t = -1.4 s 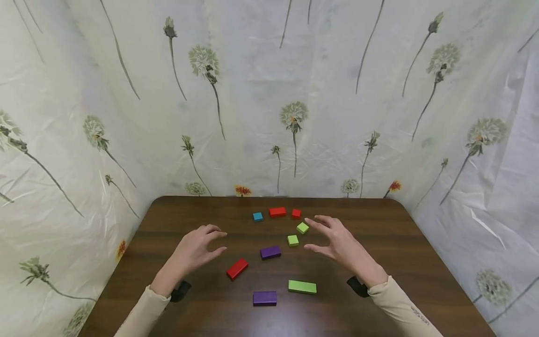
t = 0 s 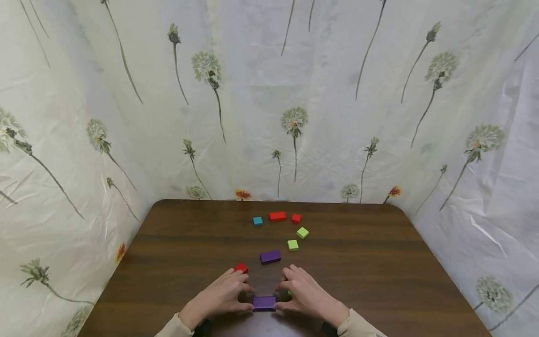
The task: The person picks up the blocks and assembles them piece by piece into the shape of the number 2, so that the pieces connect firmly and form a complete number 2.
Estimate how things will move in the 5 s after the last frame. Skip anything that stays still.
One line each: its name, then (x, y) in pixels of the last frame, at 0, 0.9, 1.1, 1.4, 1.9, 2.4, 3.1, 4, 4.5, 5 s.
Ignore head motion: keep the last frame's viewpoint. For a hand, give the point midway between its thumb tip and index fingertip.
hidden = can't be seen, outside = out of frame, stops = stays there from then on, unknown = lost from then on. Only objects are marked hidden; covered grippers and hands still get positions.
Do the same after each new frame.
purple rectangular block: (264, 303) (264, 303) (264, 302) (265, 301) (267, 297) stops
left hand: (266, 297) (264, 300) (265, 300) (266, 299) (269, 295) (270, 291) (271, 288) (273, 288) (279, 282) (292, 269)
right hand: (286, 294) (285, 298) (285, 298) (286, 296) (288, 291) (289, 289) (289, 287) (292, 283) (313, 273) (328, 267)

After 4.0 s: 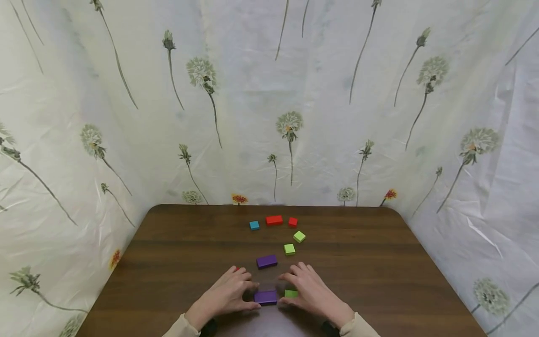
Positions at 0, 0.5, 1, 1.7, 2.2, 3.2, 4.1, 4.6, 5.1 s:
left hand: (270, 292) (276, 285) (289, 272) (298, 278) (298, 289) (296, 295) (290, 296) stops
right hand: (289, 286) (310, 275) (325, 269) (326, 270) (319, 285) (317, 295) (312, 294) stops

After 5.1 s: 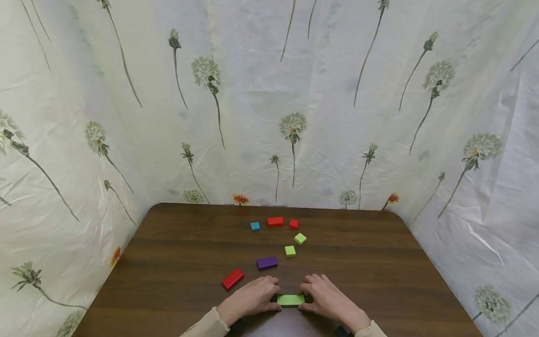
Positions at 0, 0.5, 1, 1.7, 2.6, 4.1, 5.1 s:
left hand: (289, 299) (291, 300) (292, 300) (286, 284) (267, 268) (230, 259) (238, 276)
right hand: (309, 298) (309, 298) (309, 298) (306, 276) (294, 261) (263, 250) (251, 266)

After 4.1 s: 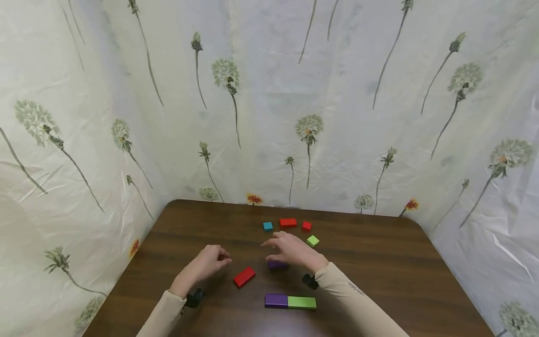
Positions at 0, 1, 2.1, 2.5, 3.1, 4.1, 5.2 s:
red rectangular block: (244, 277) (244, 277) (246, 276) (247, 276) (253, 277) (265, 281) (271, 284)
left hand: (243, 258) (250, 274) (252, 275) (255, 276) (260, 277) (270, 281) (275, 286)
right hand: (275, 250) (263, 266) (264, 268) (265, 268) (272, 270) (283, 274) (288, 275)

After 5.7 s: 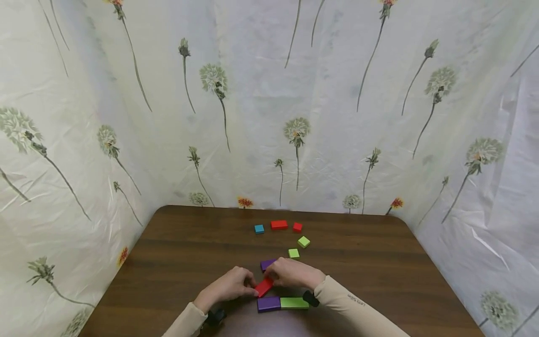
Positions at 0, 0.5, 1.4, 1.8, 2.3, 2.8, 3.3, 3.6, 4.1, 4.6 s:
left hand: (268, 288) (268, 288) (266, 281) (263, 275) (264, 268) (266, 258) (269, 257) (270, 258) stops
right hand: (281, 277) (280, 278) (285, 274) (290, 270) (303, 263) (308, 254) (306, 252) (303, 252) (298, 255) (291, 258)

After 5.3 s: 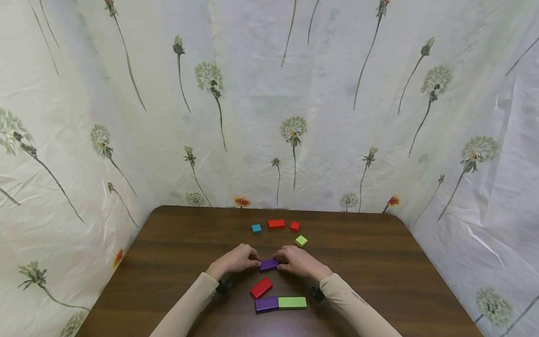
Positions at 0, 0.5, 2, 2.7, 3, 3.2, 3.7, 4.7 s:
purple rectangular block: (269, 265) (269, 266) (277, 270) stops
left hand: (271, 261) (272, 262) (281, 266) stops

